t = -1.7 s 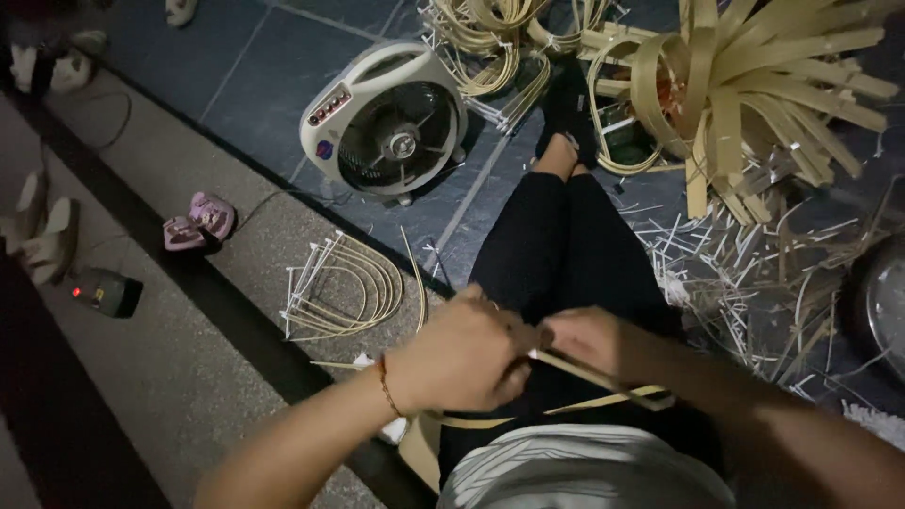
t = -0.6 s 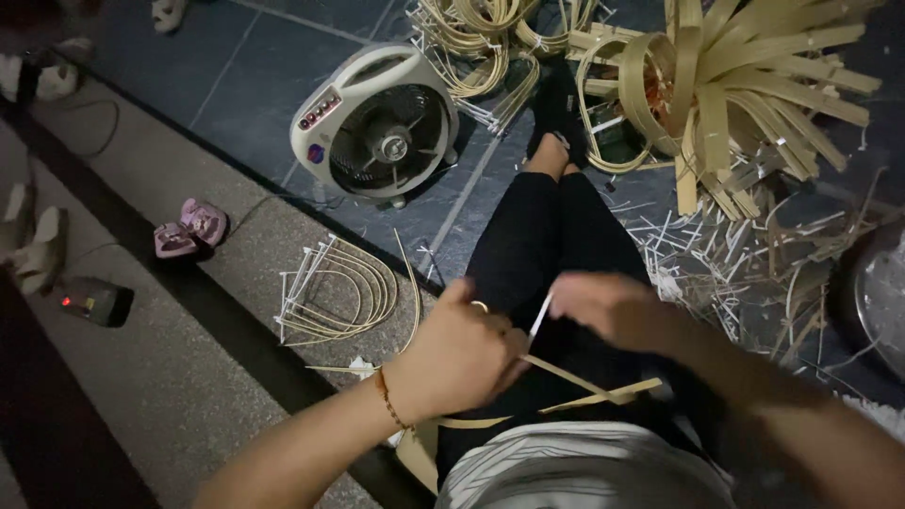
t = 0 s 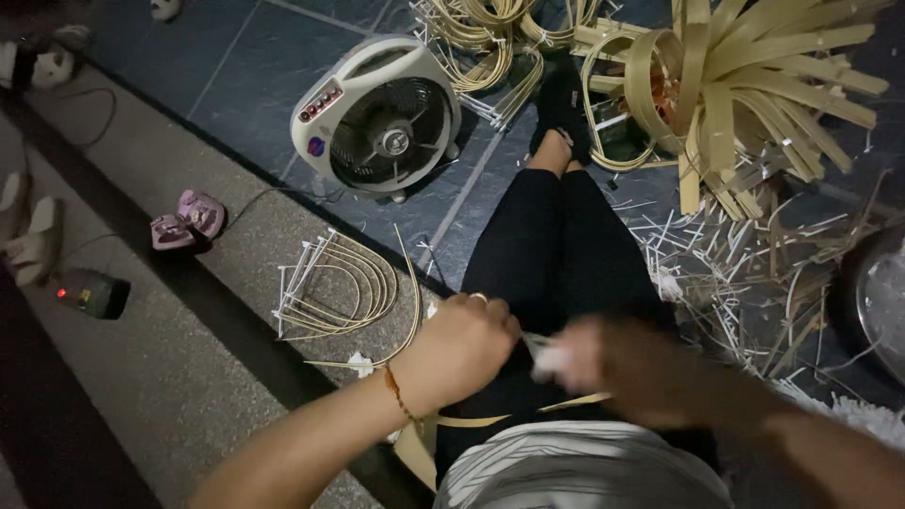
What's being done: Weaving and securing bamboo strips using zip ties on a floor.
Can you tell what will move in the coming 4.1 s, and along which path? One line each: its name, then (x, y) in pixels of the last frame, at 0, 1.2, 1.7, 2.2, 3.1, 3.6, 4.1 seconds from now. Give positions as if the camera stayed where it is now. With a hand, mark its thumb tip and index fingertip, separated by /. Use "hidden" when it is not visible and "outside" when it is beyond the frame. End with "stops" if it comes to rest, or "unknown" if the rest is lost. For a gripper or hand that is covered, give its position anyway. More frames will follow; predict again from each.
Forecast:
bent bamboo strip frame: (484, 420) (479, 418) (479, 415) (480, 417) (478, 418) (559, 393) (563, 395)
white plastic tie strip: (540, 351) (536, 362) (548, 381) (531, 388) (536, 392) (531, 379) (529, 376)
left hand: (506, 341)/(505, 334) (527, 388)/(511, 377) (504, 366)/(507, 358) (514, 362)/(508, 355) (521, 371)/(516, 363) (521, 385)/(525, 372) (528, 397)/(520, 385)
right hand: (565, 367)/(548, 368) (552, 361)/(552, 364) (557, 396)/(562, 405) (558, 408)/(550, 419) (550, 421)/(535, 430) (557, 383)/(549, 388) (564, 384)/(560, 384)

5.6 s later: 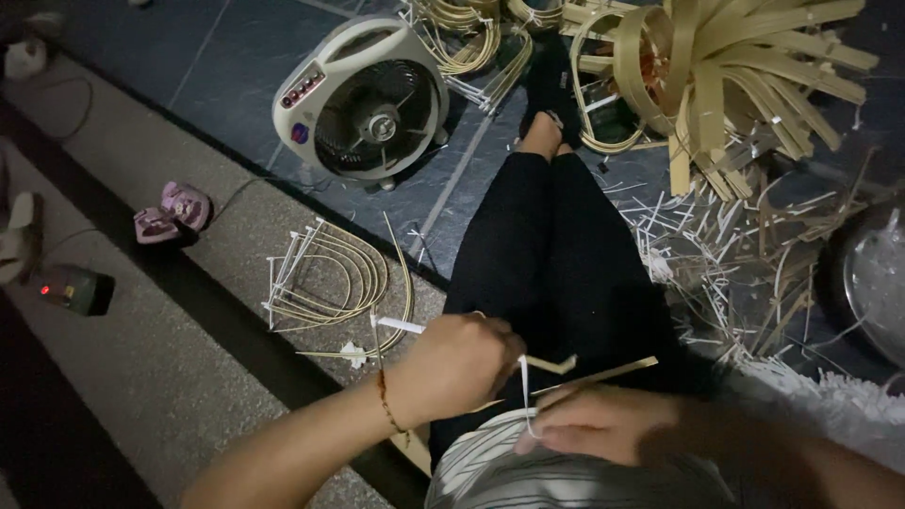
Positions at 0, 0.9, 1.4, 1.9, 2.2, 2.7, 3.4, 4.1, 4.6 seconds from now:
bent bamboo strip frame: (488, 406) (547, 372) (547, 393) (555, 388) (548, 384) (498, 397) (484, 405) (478, 402) (481, 409)
white plastic tie strip: (525, 385) (524, 383) (523, 382) (533, 342) (530, 375) (538, 329) (518, 297) (430, 265) (430, 297)
left hand: (511, 370)/(501, 363) (511, 373)/(501, 367) (519, 394)/(510, 381) (519, 391)/(508, 370) (525, 383)/(513, 370) (521, 367)/(519, 354) (513, 325)/(521, 320) (498, 274)/(501, 268) (498, 269)/(504, 257)
right hand: (546, 406)/(538, 417) (552, 421)/(530, 418) (539, 370)/(544, 374) (555, 343)/(552, 349) (556, 380)/(542, 379) (553, 342)/(547, 349) (542, 296)/(523, 283) (552, 321)/(551, 261) (528, 338)/(519, 276)

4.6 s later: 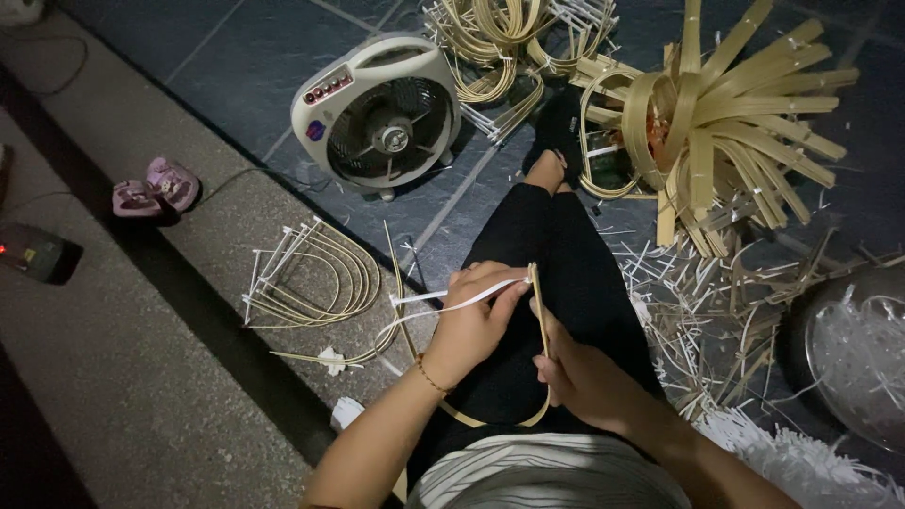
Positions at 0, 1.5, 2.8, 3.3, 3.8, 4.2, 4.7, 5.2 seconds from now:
bent bamboo strip frame: (488, 424) (436, 432) (438, 436) (437, 433) (439, 440) (390, 401) (434, 434) (385, 409)
white plastic tie strip: (452, 305) (535, 354) (539, 328) (537, 354) (533, 343) (546, 352) (543, 351) (540, 321)
left hand: (524, 286)/(530, 275) (546, 337)/(542, 331) (524, 358)/(532, 347) (539, 351)/(542, 339) (540, 345)/(531, 335) (549, 354)/(539, 350) (542, 342)/(542, 331) (544, 365)/(535, 360)
right hand: (537, 358)/(533, 297) (542, 303)/(539, 295) (539, 315)/(533, 329) (550, 375)/(543, 368) (560, 377)/(546, 336) (551, 327)/(546, 349) (562, 391)/(551, 373) (552, 310)/(538, 316)

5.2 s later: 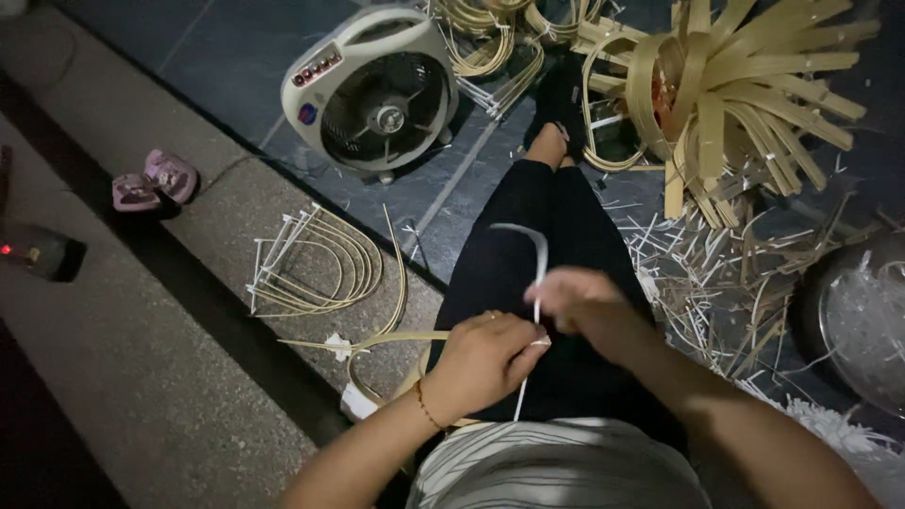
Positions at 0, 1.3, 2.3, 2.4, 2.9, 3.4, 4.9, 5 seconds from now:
bent bamboo strip frame: (382, 399) (430, 429) (428, 428) (430, 425) (458, 401) (489, 278) (569, 371) (572, 379)
white plastic tie strip: (539, 304) (529, 312) (531, 332) (532, 335) (514, 362) (489, 215) (579, 208) (564, 209)
left hand: (543, 349)/(534, 345) (519, 318)/(520, 311) (520, 323)/(530, 311) (523, 326)/(536, 314) (497, 330)/(499, 317) (444, 267)/(446, 258) (490, 193)/(500, 182) (475, 202)/(484, 189)
right hand: (551, 291)/(538, 298) (528, 325)/(526, 294) (544, 308)/(529, 297) (541, 319)/(531, 311) (641, 305)/(638, 295) (673, 383)/(683, 378) (678, 341)/(678, 334) (669, 315)/(654, 309)

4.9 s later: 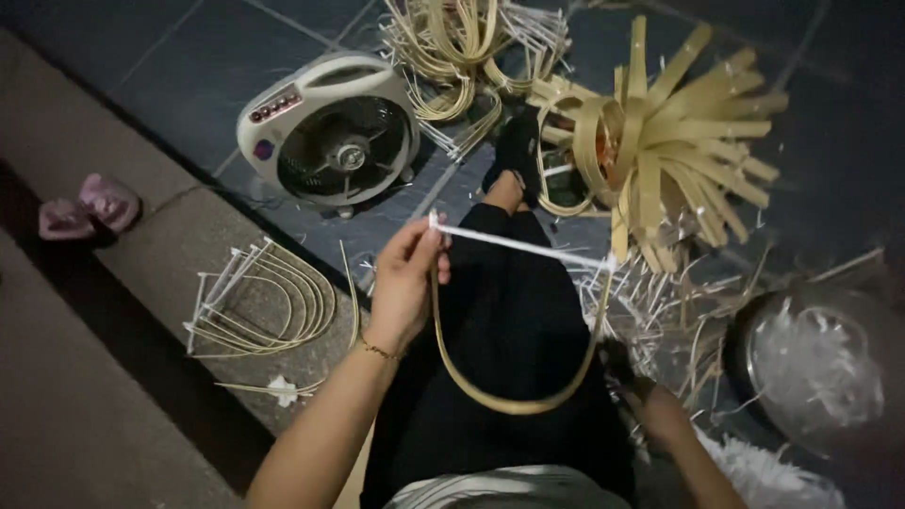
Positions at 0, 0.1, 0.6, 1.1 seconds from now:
bent bamboo strip frame: (512, 407) (516, 415) (499, 426) (497, 394)
white plastic tie strip: (520, 245) (508, 245) (518, 235) (474, 216)
left hand: (435, 229)/(445, 219) (422, 237)/(431, 225) (465, 282)/(446, 244) (421, 295)/(408, 260)
right hand: (625, 369)/(626, 362) (614, 344)/(601, 339) (567, 306)/(547, 332) (548, 289)/(534, 318)

